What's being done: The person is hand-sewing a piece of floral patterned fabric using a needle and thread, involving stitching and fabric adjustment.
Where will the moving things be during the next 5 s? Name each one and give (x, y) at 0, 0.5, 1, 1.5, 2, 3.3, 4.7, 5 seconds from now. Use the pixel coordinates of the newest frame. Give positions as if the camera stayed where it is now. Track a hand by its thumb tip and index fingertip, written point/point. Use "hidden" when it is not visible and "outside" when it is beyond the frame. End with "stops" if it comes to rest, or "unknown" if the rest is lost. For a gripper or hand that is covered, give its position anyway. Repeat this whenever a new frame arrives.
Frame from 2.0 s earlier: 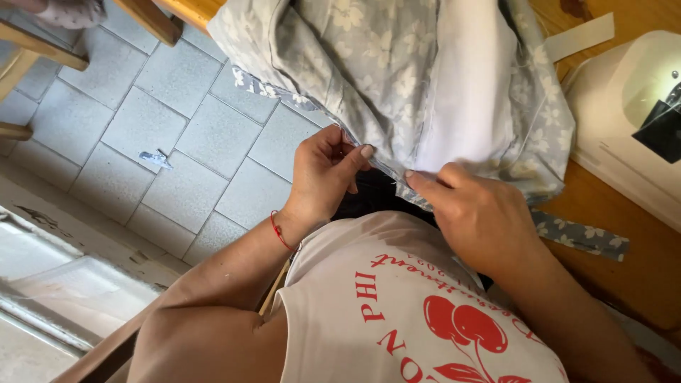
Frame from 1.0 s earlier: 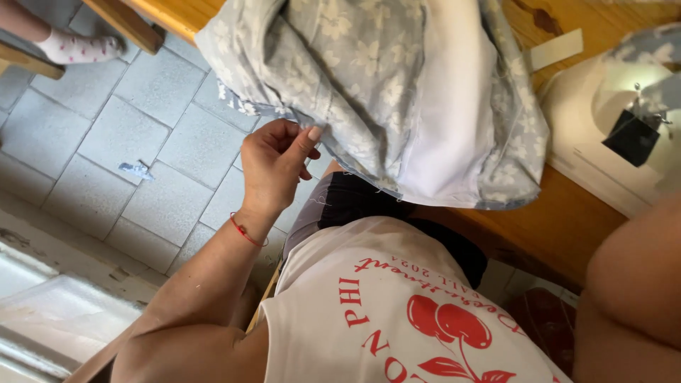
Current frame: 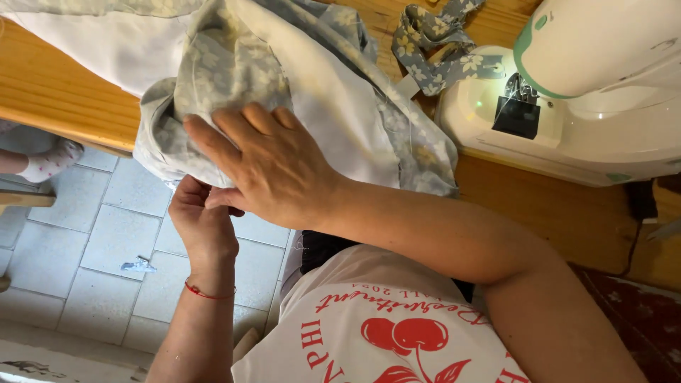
blue floral garment with white panels: (298, 90) (338, 71) (295, 95) (289, 96) (296, 95) (296, 96) (320, 99) (318, 102)
left hand: (228, 189)/(222, 192) (318, 74)/(309, 87) (339, 135)/(348, 127) (353, 144)/(351, 135) (349, 144)/(355, 135) (367, 155)/(354, 156) (378, 159)/(391, 170) (376, 168)/(384, 176)
right hand: (215, 201)/(200, 123) (400, 5)/(421, 31) (360, 122)/(364, 105) (367, 126)/(368, 129) (364, 134)/(369, 137) (374, 189)/(396, 166) (416, 147)/(412, 158) (420, 160)/(427, 160)

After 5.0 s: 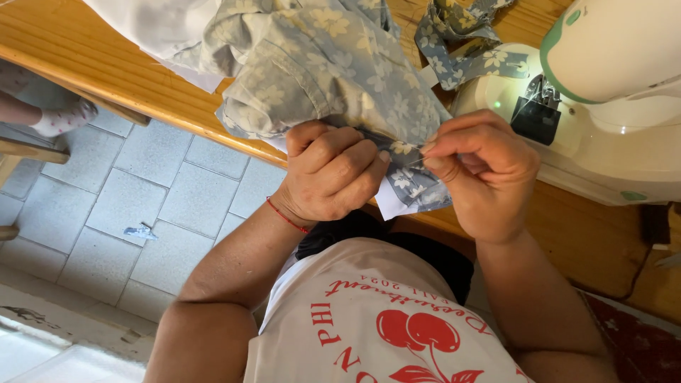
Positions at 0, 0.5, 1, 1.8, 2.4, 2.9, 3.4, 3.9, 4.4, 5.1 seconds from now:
blue floral garment with white panels: (325, 80) (323, 89) (329, 89) (327, 92) (327, 94) (323, 87) (350, 98) (350, 104) stops
white thread: (424, 149) (431, 171) hidden hidden hidden hidden hidden (414, 149) (448, 176) hidden
left hand: (376, 153)/(383, 163) (372, 156)/(380, 166) (403, 163)/(415, 159) (369, 179)/(378, 184) (341, 148)/(348, 152) (375, 144)/(381, 139) (379, 142)/(377, 161) (395, 153)/(396, 166) (401, 154)/(395, 171) (423, 185)/(419, 158)
right hand: (422, 152)/(429, 152) (473, 133)/(474, 139) (424, 171)/(432, 176) (412, 174)/(414, 155) (418, 165)/(411, 162) (405, 162)/(429, 139) (485, 118)/(471, 114) (394, 177)/(425, 157) (457, 171)/(450, 175) (459, 179)/(458, 179)

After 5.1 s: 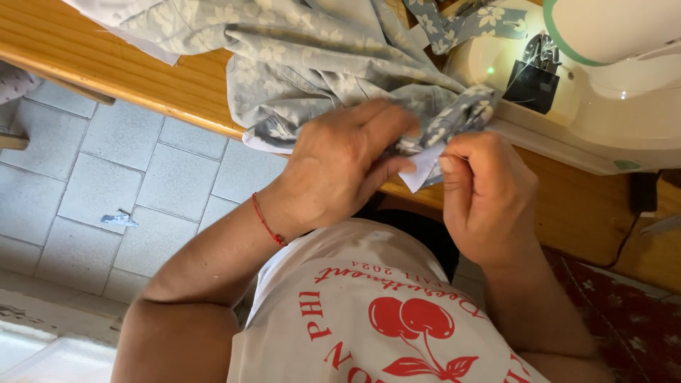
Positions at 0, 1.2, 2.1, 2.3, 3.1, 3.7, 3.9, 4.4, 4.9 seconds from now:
blue floral garment with white panels: (335, 72) (361, 113) (324, 83) (302, 80) (316, 86) (307, 75) (287, 68) (329, 75) (320, 96)
left hand: (415, 164)/(410, 134) (441, 54)/(455, 42) (388, 112)/(386, 101) (366, 108)/(357, 98) (265, 41)/(250, 37) (432, 121)/(409, 119) (415, 105)/(385, 105) (362, 140)/(357, 104) (201, 96)/(195, 109)
right hand: (453, 155)/(451, 155) (472, 150)/(482, 170) (500, 159)/(518, 184) (490, 158)/(522, 192) (491, 153)/(524, 188) (526, 157)/(553, 197) (556, 148)/(557, 159) (475, 126)/(467, 122) (523, 112)/(521, 124)

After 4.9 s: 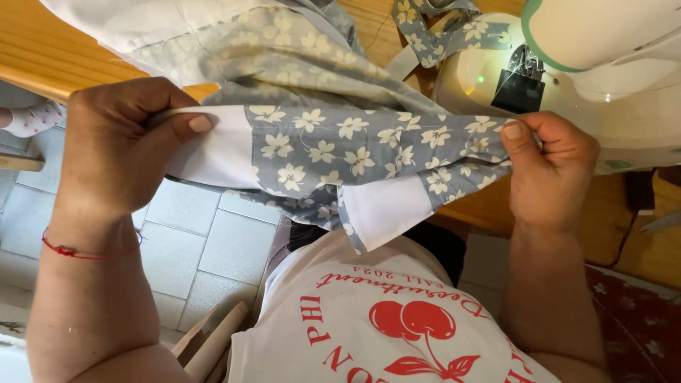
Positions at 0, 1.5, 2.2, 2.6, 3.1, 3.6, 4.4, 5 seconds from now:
blue floral garment with white panels: (314, 112) (328, 126) (297, 99) (300, 101) (302, 102) (302, 102) (312, 96) (325, 109)
white thread: hidden hidden (479, 126) (472, 127) (485, 128) (464, 128) hidden hidden
left hand: (204, 116)/(199, 128) (351, 115)/(320, 99) (423, 140)/(382, 155) (422, 146)/(393, 166) (417, 139)/(369, 152) (420, 150)/(389, 169) (409, 161)/(401, 168) (389, 171)/(389, 187)
right hand: (509, 120)/(508, 130) (445, 144)/(457, 161) (440, 143)/(436, 150) (435, 146)/(432, 157) (456, 154)/(454, 156) (436, 146)/(433, 159) (469, 163)/(459, 160) (437, 199)/(442, 168)

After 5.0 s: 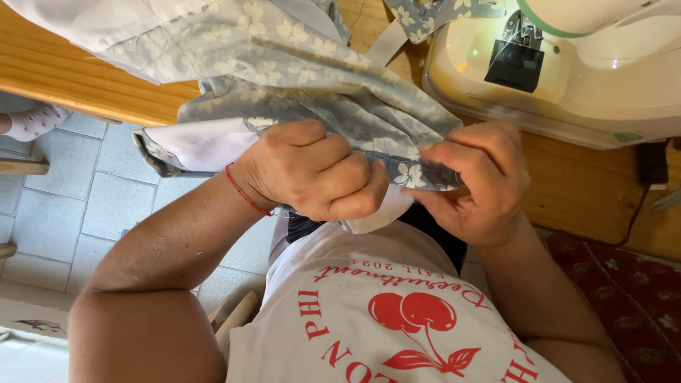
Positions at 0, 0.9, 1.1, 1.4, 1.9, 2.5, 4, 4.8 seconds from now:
blue floral garment with white panels: (298, 94) (296, 90) (297, 92) (297, 92) (298, 93) (297, 96) (308, 94) (325, 86)
white thread: hidden hidden hidden hidden hidden hidden (476, 180) (569, 166)
left hand: (370, 157)/(371, 174) (392, 153)/(382, 168) (391, 154)/(383, 165) (390, 154)/(385, 168) (392, 166)/(385, 177) (398, 176)/(381, 186) (363, 154)/(365, 176) (362, 153)/(364, 172)
right hand: (425, 184)/(430, 150) (450, 124)/(444, 131) (416, 145)/(417, 150) (414, 148)/(411, 156) (442, 137)/(441, 141) (419, 153)/(422, 161) (431, 199)/(453, 174) (665, 155)/(608, 166)

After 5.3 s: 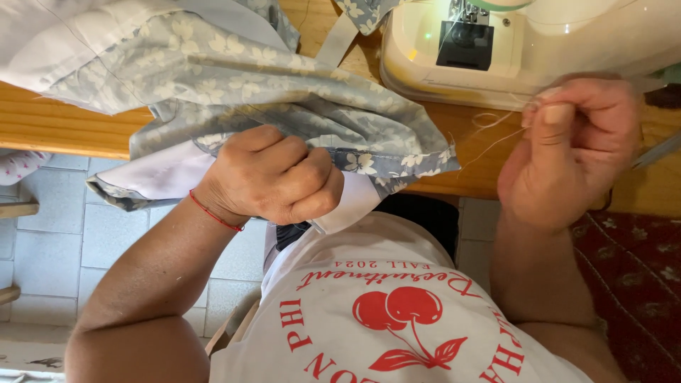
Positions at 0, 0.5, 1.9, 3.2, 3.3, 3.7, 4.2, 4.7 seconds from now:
blue floral garment with white panels: (266, 98) (256, 100) (223, 103) (227, 111) stops
white thread: (496, 128) (426, 149) hidden hidden hidden hidden hidden hidden
left hand: (321, 159)/(323, 180) (328, 160)/(327, 179) (357, 128)/(345, 130) (363, 129)/(324, 158) (363, 127)/(312, 151) (366, 130)/(339, 152) (367, 128)/(343, 154) (364, 127)/(327, 152)
right hand: (557, 110)/(537, 116) (425, 138)/(426, 137) (416, 169)/(446, 127) (375, 131)/(369, 146) (378, 129)/(371, 144) (372, 138)/(374, 141) (379, 119)/(375, 139) (388, 129)/(380, 144)

